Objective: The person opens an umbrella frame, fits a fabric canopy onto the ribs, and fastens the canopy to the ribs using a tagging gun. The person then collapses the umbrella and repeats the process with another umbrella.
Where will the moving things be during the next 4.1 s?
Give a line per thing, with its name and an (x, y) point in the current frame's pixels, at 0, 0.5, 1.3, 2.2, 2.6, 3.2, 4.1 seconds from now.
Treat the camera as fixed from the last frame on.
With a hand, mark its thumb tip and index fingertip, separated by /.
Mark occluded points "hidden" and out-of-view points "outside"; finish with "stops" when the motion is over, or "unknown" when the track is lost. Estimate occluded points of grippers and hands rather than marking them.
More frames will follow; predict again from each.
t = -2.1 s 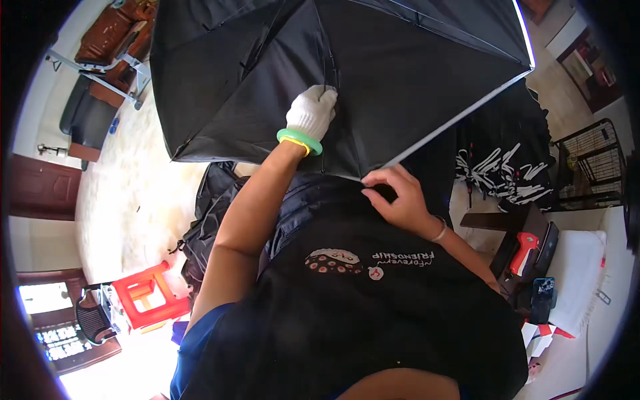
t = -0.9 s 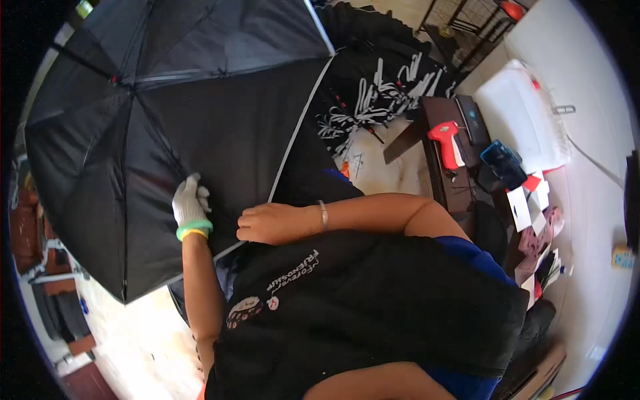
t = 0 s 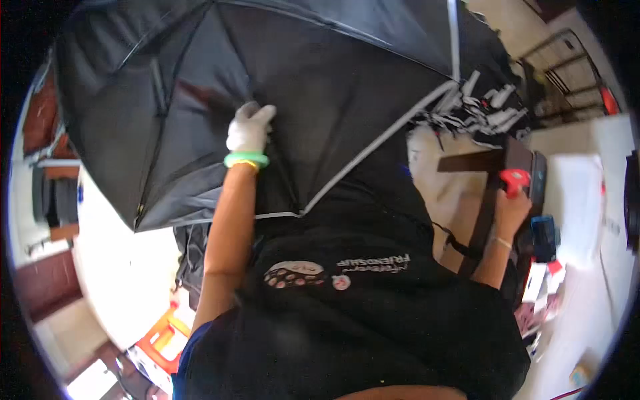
open black umbrella with grey trim: (240, 85) (245, 79) (247, 81) (246, 80) (255, 81) (256, 82) (255, 60)
red tagging gun: (514, 182) (300, 32) (287, 95) (285, 91) (299, 99) (294, 101) (343, 65)
left hand: (270, 110)/(257, 109) (265, 111)/(259, 107) (258, 111)/(257, 108) (260, 110)/(262, 105) (278, 130)/(268, 120) (275, 129)/(269, 118) (243, 114)/(215, 91)
right hand: (505, 190)/(513, 191) (302, 39)/(288, 45) (284, 111)/(281, 105) (280, 107)/(280, 109) (295, 114)/(290, 113) (289, 115)/(286, 113) (334, 85)/(320, 81)

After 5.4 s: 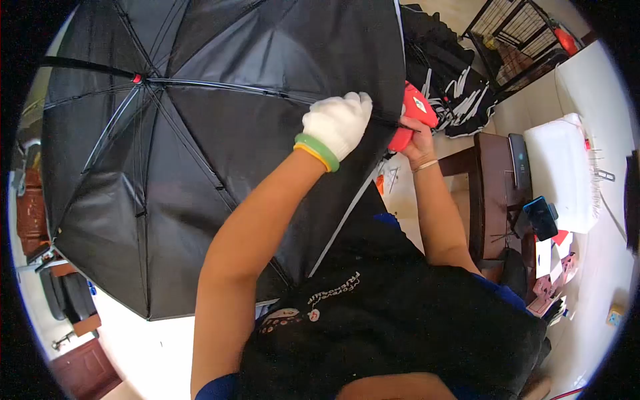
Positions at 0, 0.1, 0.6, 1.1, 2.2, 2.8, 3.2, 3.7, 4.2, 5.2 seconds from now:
open black umbrella with grey trim: (200, 125) (199, 125) (205, 124) (210, 161) (215, 165) (214, 165) (218, 168) (220, 172) (218, 172) (199, 158)
red tagging gun: (415, 110) (419, 112) (445, 125) (451, 136) (264, 173) (258, 171) (266, 173) (269, 178) (264, 178) (326, 120)
left hand: (354, 112)/(356, 101) (351, 115)/(352, 111) (350, 113)/(352, 109) (214, 182)/(187, 174) (236, 201)/(237, 195) (236, 198)/(240, 190) (248, 207)/(243, 199) (245, 209)/(243, 200) (246, 207)/(244, 196) (138, 223)/(132, 201)
right hand: (399, 116)/(396, 104) (403, 116)/(400, 104) (421, 119)/(431, 110) (424, 104)/(435, 91) (264, 187)/(265, 182) (254, 185)/(254, 186) (262, 191)/(258, 191) (268, 196)/(264, 192) (261, 193)/(260, 193) (315, 138)/(307, 128)

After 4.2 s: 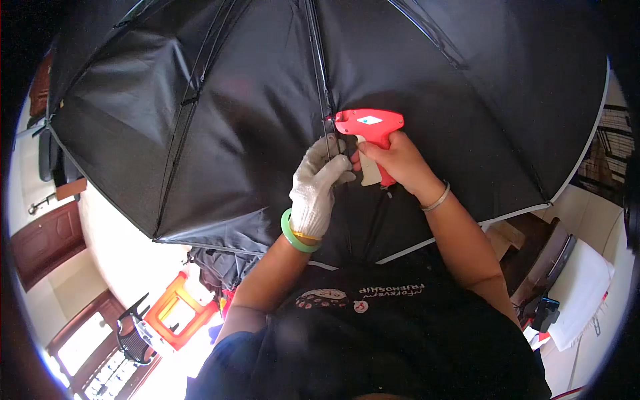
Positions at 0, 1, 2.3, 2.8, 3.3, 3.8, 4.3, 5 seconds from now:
open black umbrella with grey trim: (322, 95) (296, 62) (315, 88) (315, 88) (316, 94) (315, 94) (335, 84) (338, 14)
red tagging gun: (371, 131) (497, 143) (356, 129) (354, 128) (369, 139) (360, 140) (354, 136) (589, 242)
left hand: (341, 158)/(338, 139) (176, 110)/(178, 79) (317, 148)/(315, 133) (318, 148)/(322, 134) (324, 160)/(319, 145) (320, 160)/(317, 144) (329, 166)/(328, 141) (275, 161)/(261, 132)
right hand: (360, 146)/(355, 143) (478, 152)/(471, 130) (346, 148)/(346, 137) (343, 142)/(335, 141) (358, 155)/(348, 148) (349, 156)/(341, 145) (341, 150)/(334, 153) (565, 233)/(577, 203)

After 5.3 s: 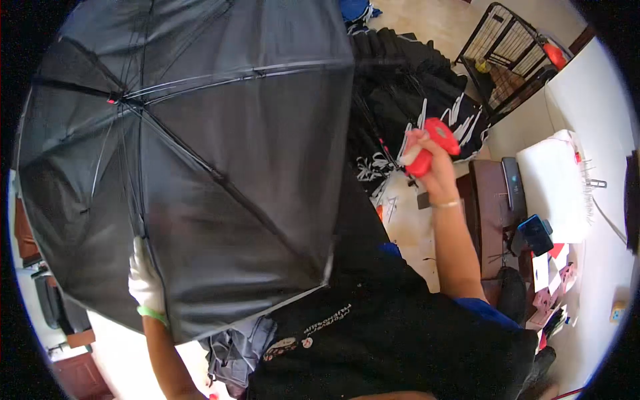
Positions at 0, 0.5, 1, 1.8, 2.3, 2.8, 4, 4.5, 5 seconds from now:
open black umbrella with grey trim: (175, 145) (204, 158) (228, 154) (213, 181) (217, 191) (221, 189) (221, 190) (226, 194) (222, 196)
red tagging gun: (432, 143) (393, 140) (441, 161) (456, 166) (264, 182) (263, 203) (268, 196) (270, 207) (263, 208)
left hand: (143, 258)/(132, 239) (182, 226)/(175, 202) (358, 142)/(361, 138) (305, 193)/(286, 162) (238, 226)/(235, 221) (240, 225)/(239, 220) (247, 228)/(242, 221) (249, 236)/(245, 228) (248, 236)/(244, 226)
right hand: (420, 140)/(415, 130) (367, 138)/(355, 135) (416, 159)/(425, 147) (431, 142)/(429, 134) (263, 184)/(253, 187) (264, 217)/(265, 212) (267, 211)/(263, 212) (271, 223)/(265, 219) (261, 221)/(259, 223)

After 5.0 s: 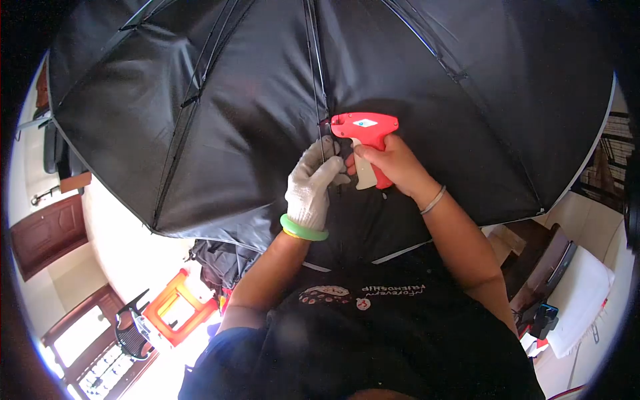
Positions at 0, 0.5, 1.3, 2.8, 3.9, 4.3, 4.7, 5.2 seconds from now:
open black umbrella with grey trim: (325, 95) (321, 91) (324, 100) (334, 104) (334, 113) (334, 111) (340, 80) (308, 44)
red tagging gun: (366, 135) (404, 131) (438, 170) (374, 138) (375, 151) (373, 150) (381, 146) (522, 221)
left hand: (335, 159)/(332, 141) (329, 154)/(315, 129) (228, 123)/(205, 95) (339, 153)/(340, 143) (340, 168)/(336, 154) (345, 171)/(345, 153) (342, 160)/(332, 138) (194, 123)/(191, 94)
right hand: (357, 148)/(351, 147) (398, 141)/(376, 142) (434, 185)/(420, 164) (367, 153)/(359, 145) (366, 167)/(362, 159) (363, 159)/(356, 157) (371, 159)/(361, 160) (501, 207)/(505, 192)

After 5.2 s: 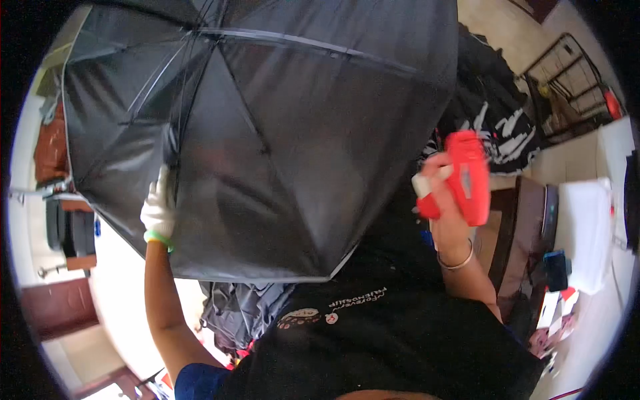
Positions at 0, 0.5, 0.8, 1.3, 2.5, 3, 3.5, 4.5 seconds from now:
open black umbrella with grey trim: (245, 110) (267, 99) (280, 95) (285, 99) (283, 138) (284, 136) (285, 135) (282, 145)
red tagging gun: (462, 180) (458, 152) (476, 153) (499, 167) (325, 158) (323, 162) (324, 160) (345, 170)
left hand: (170, 191)/(163, 166) (339, 156)/(354, 126) (419, 139)/(422, 132) (413, 121)/(413, 121) (295, 180)/(290, 174) (299, 181)/(295, 175) (296, 181)/(297, 176) (232, 180)/(282, 158)
right hand: (431, 178)/(430, 161) (445, 148)/(440, 134) (459, 156)/(454, 137) (477, 159)/(488, 152) (322, 170)/(314, 164) (321, 176)/(320, 172) (319, 172)/(314, 168) (319, 195)/(311, 183)

